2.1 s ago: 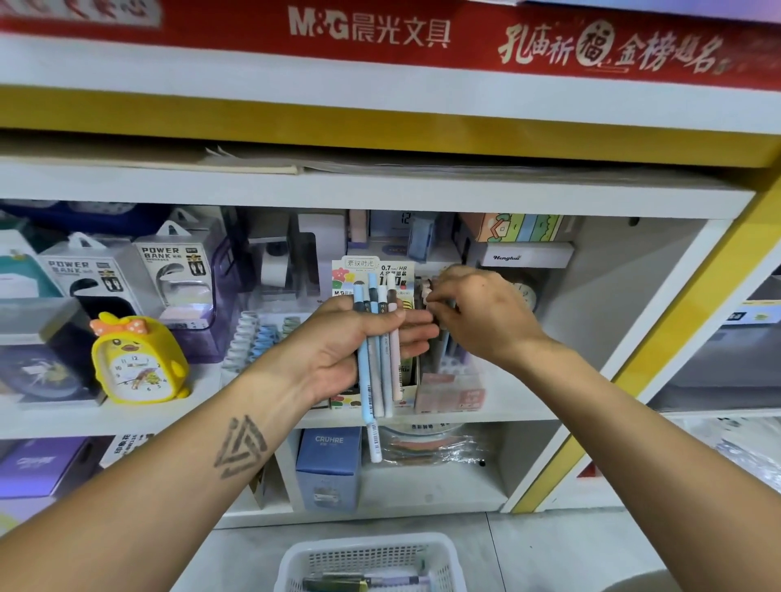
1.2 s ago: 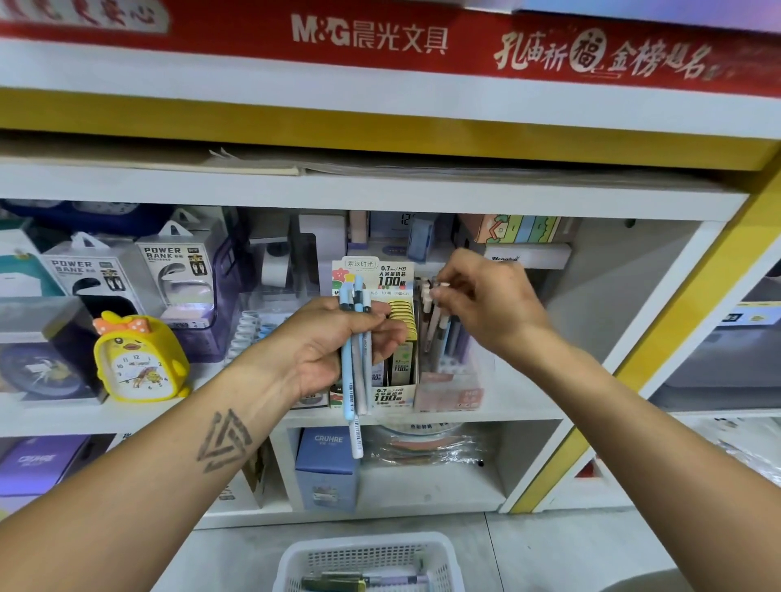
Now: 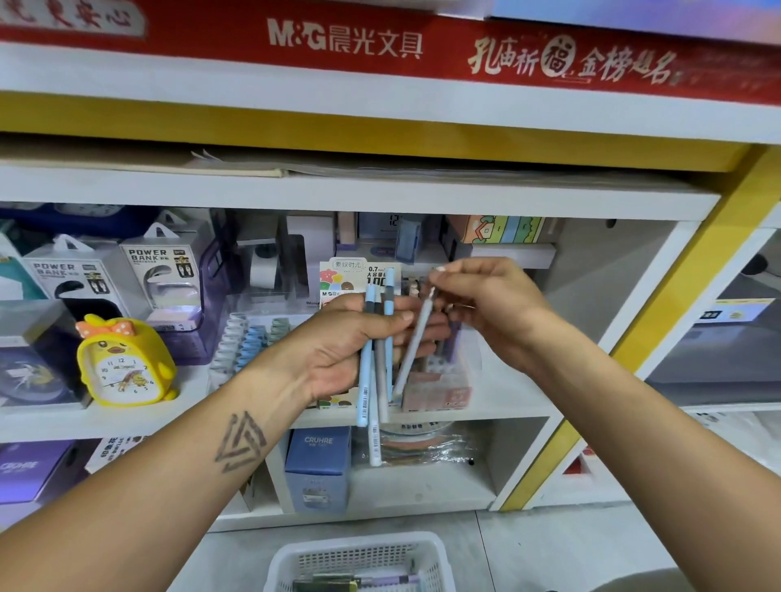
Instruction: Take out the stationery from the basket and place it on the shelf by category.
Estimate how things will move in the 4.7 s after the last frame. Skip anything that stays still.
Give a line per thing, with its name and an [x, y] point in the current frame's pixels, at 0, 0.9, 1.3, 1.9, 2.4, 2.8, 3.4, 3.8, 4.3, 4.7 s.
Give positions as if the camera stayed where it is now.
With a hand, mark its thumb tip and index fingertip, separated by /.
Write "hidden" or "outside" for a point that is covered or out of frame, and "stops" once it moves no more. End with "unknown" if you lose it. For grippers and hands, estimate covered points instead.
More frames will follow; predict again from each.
light blue pen: [389, 336] [393, 333] [401, 359] [451, 318] [442, 336] [438, 340] [434, 344] [434, 344] hidden hidden
light blue pen: [366, 358] [372, 366] [373, 373] [363, 371] [361, 372] [369, 376] [386, 365] [453, 326] [441, 341] [438, 342]
white pen: [373, 409] [370, 423] [374, 423] [373, 411] [356, 423] [361, 429] [378, 419] [383, 403] [402, 395] [407, 391]
light grey pen: [382, 369] [381, 375] [387, 390] [379, 378] [371, 383] [382, 383] [396, 390] [386, 368] [400, 353] [408, 349]
left hand: [414, 329]/[430, 315] [413, 339]/[427, 326] [425, 349]/[443, 335] [407, 342]/[419, 330] [417, 337]/[408, 334] [423, 356]/[420, 340] [444, 337]/[437, 333] [378, 359]/[398, 328] [401, 350]/[411, 317] [412, 342]/[412, 317]
right hand: [430, 281]/[429, 286] [451, 314]/[458, 314] [440, 297]/[434, 296] [480, 257]/[477, 255] [446, 299]/[444, 302] [441, 312]/[444, 311] [414, 297]/[411, 307] [468, 270]/[465, 274] [440, 315]/[439, 314] [438, 309]/[442, 315]

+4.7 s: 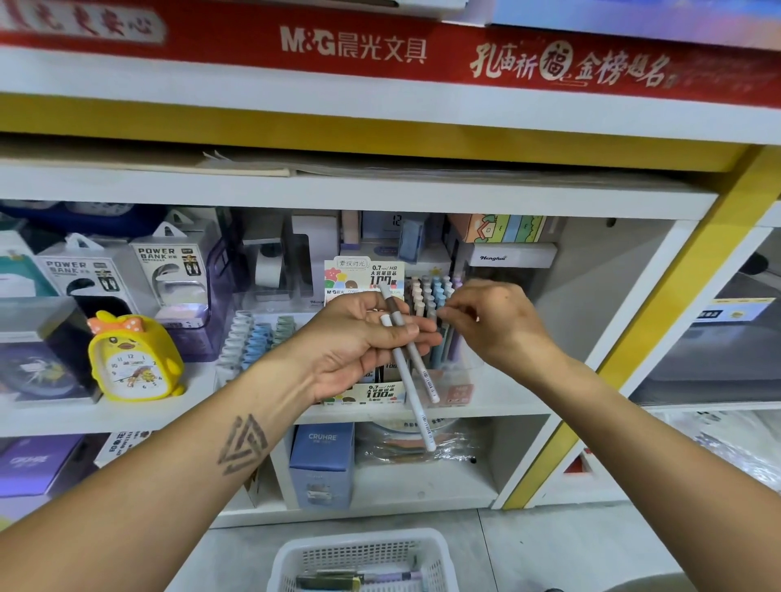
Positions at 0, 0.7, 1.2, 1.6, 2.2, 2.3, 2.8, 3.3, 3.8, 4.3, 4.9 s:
white pen: [410, 386] [419, 354] [475, 300] [460, 329] [456, 328] [455, 330] hidden hidden hidden hidden hidden
light grey pen: [411, 345] [375, 285] [397, 321] [409, 345] [408, 344] [408, 344] [421, 352] [432, 341] [425, 343] hidden hidden
left hand: [415, 338]/[415, 313] [377, 277]/[370, 261] [400, 308]/[399, 290] [414, 328]/[413, 318] [416, 334]/[415, 323] [417, 334]/[414, 322] [434, 341]/[434, 327] [400, 375]/[416, 355] [395, 382]/[413, 372] [309, 568]/[321, 553] outside
right hand: [440, 306]/[445, 313] [420, 369]/[411, 315] [473, 296]/[471, 254] [460, 313]/[458, 308] [460, 304]/[457, 298] [458, 306]/[457, 304] [435, 297]/[432, 286] [436, 324]/[446, 316] [437, 319]/[427, 307] [389, 584]/[379, 583] outside/[362, 564]

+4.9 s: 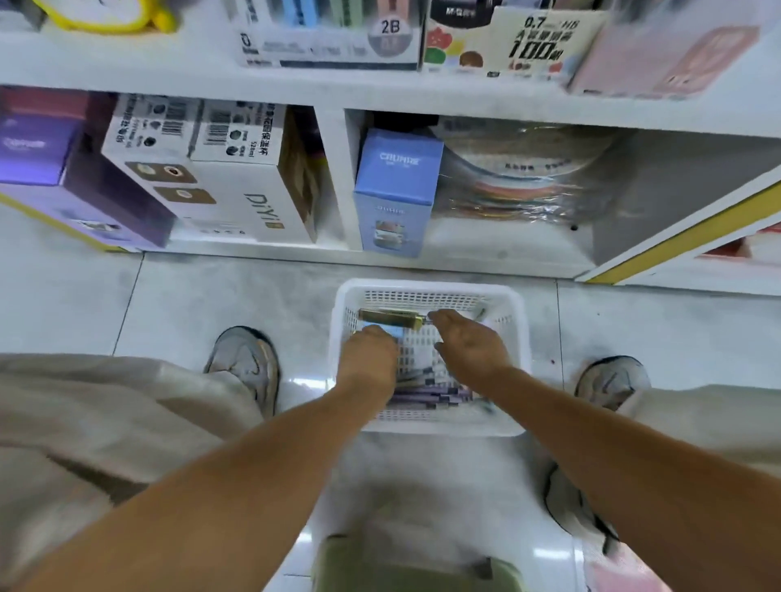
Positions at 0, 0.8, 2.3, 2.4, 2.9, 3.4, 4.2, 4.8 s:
yellow-capped dark lead case: [390, 319] [398, 335] [385, 343] [383, 341] [390, 343] [395, 346] [378, 353] [403, 346]
small blue lead case: [386, 331] hidden [429, 374] [428, 368] [419, 346] [414, 340] [415, 348] [415, 354]
small white lead case: hidden hidden hidden hidden hidden hidden [406, 349] [430, 354]
left hand: [370, 363]/[369, 341] [390, 359]/[370, 354] [404, 339]/[398, 339] [403, 337]/[397, 336] [414, 332]/[410, 332] [420, 329]/[423, 334] [403, 358]/[388, 341] [433, 357]/[415, 337]
right hand: [442, 343]/[432, 310] [411, 356]/[419, 329] [422, 367]/[419, 352] [422, 359]/[424, 346] [414, 345]/[417, 339] [421, 327]/[426, 323] [401, 363]/[411, 342] [482, 319]/[470, 297]

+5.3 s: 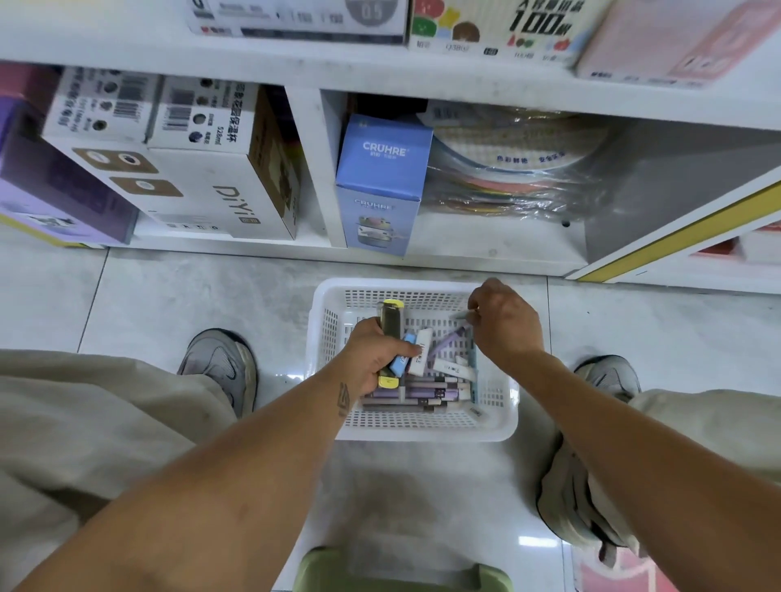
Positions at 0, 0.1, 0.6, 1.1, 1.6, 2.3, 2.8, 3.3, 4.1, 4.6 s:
yellow-capped dark lead case: [390, 345] [391, 335] [418, 222] outside outside outside outside outside outside outside
small blue lead case: [403, 355] [404, 344] [438, 254] outside outside outside outside outside outside outside
small white lead case: [421, 352] [424, 342] [483, 269] outside outside outside outside outside outside outside
small green lead case: [464, 315] [460, 310] [564, 233] outside outside outside outside outside hidden hidden
light grey pen: hidden hidden [410, 306] outside outside outside outside outside outside outside
left hand: [423, 355]/[407, 335] [425, 346]/[409, 327] [478, 267]/[477, 231] outside outside outside outside outside outside outside
right hand: [475, 312]/[476, 311] [473, 308]/[474, 303] [623, 221]/[608, 198] unknown

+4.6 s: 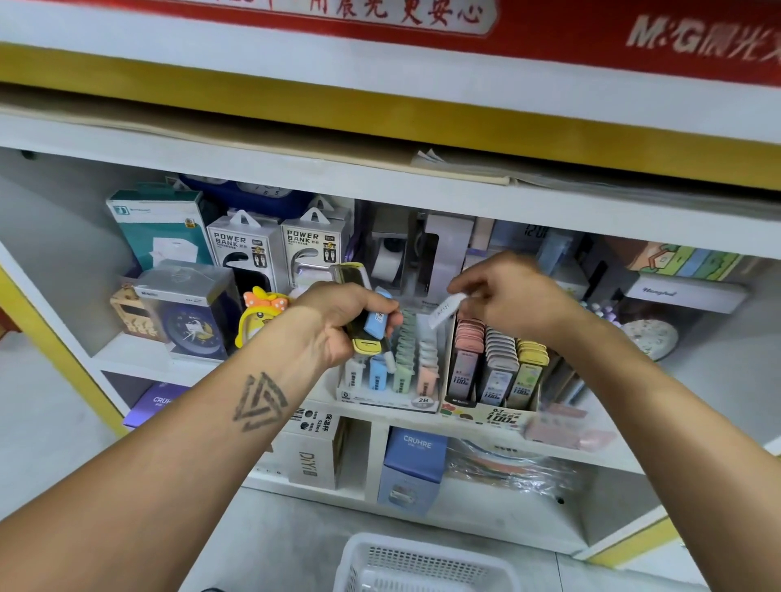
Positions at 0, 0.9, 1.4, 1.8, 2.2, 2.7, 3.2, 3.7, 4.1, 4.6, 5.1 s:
yellow-capped dark lead case: [358, 317] [349, 322] [359, 322] [366, 325] [324, 311] [321, 316] [321, 320] [335, 310] [377, 310] [466, 337] [502, 350]
yellow-capped dark lead case: hidden hidden hidden hidden hidden hidden hidden hidden hidden [490, 324] [533, 336]
small blue lead case: [378, 315] [370, 322] [382, 318] [396, 318] [405, 290] [394, 311] [387, 321] hidden hidden hidden hidden
small white lead case: [445, 310] [424, 329] [428, 335] hidden hidden hidden hidden hidden hidden hidden hidden
light grey pen: [386, 350] [378, 356] [387, 358] [374, 354] [362, 351] [347, 346] [350, 348] [365, 333] [414, 271] [617, 347] [622, 379]
left hand: [394, 314]/[396, 307] [389, 318]/[390, 315] [402, 308]/[399, 312] [409, 304]/[412, 314] [358, 292]/[358, 300] [356, 298]/[353, 306] [346, 301]/[349, 307] [356, 292]/[360, 295] [400, 291]/[407, 293] [500, 328]/[502, 328] [535, 343]/[530, 333]
right hand: [462, 301]/[448, 292] [424, 323]/[424, 324] [436, 323]/[417, 318] [406, 303]/[394, 297] [421, 278]/[423, 276] [403, 299]/[395, 290] [400, 308]/[394, 308] [363, 300]/[374, 305] [460, 288]/[453, 277] [649, 287]/[648, 277] [624, 354]/[633, 342]

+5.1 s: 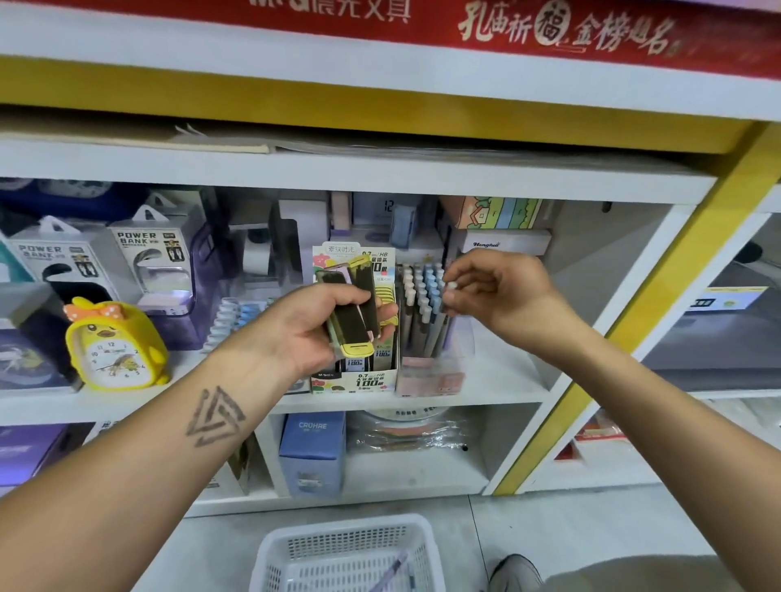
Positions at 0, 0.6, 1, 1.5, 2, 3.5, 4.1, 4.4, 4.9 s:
yellow-capped dark lead case: [347, 316] [349, 316] [354, 321] [332, 319] [288, 326] [383, 300] [379, 336] [377, 342] [377, 342]
yellow-capped dark lead case: [365, 297] [364, 298] [378, 303] [378, 283] [353, 284] [378, 350] hidden hidden hidden
pink-capped lead case: [339, 303] [340, 302] [348, 307] [337, 304] [283, 309] [293, 319] [315, 313] [303, 293] [340, 299]
small green lead case: hidden hidden hidden hidden [270, 342] [285, 334] [298, 349] [290, 335] [246, 355]
light grey pen: [438, 320] [426, 333] [426, 330] hidden hidden hidden hidden hidden hidden
left hand: [372, 304]/[373, 296] [373, 304]/[373, 300] [380, 313]/[392, 312] [359, 305]/[375, 304] [318, 314]/[322, 304] [314, 310]/[329, 308] [326, 312]/[344, 296] [309, 290]/[326, 273] [268, 313]/[276, 313]
right hand: [446, 300]/[446, 287] [431, 320]/[422, 314] [425, 274]/[422, 266] [396, 265]/[399, 244] [363, 266]/[352, 239] [385, 280]/[379, 264] [360, 296]/[357, 288] [316, 281]/[339, 276] [355, 258]/[335, 256]

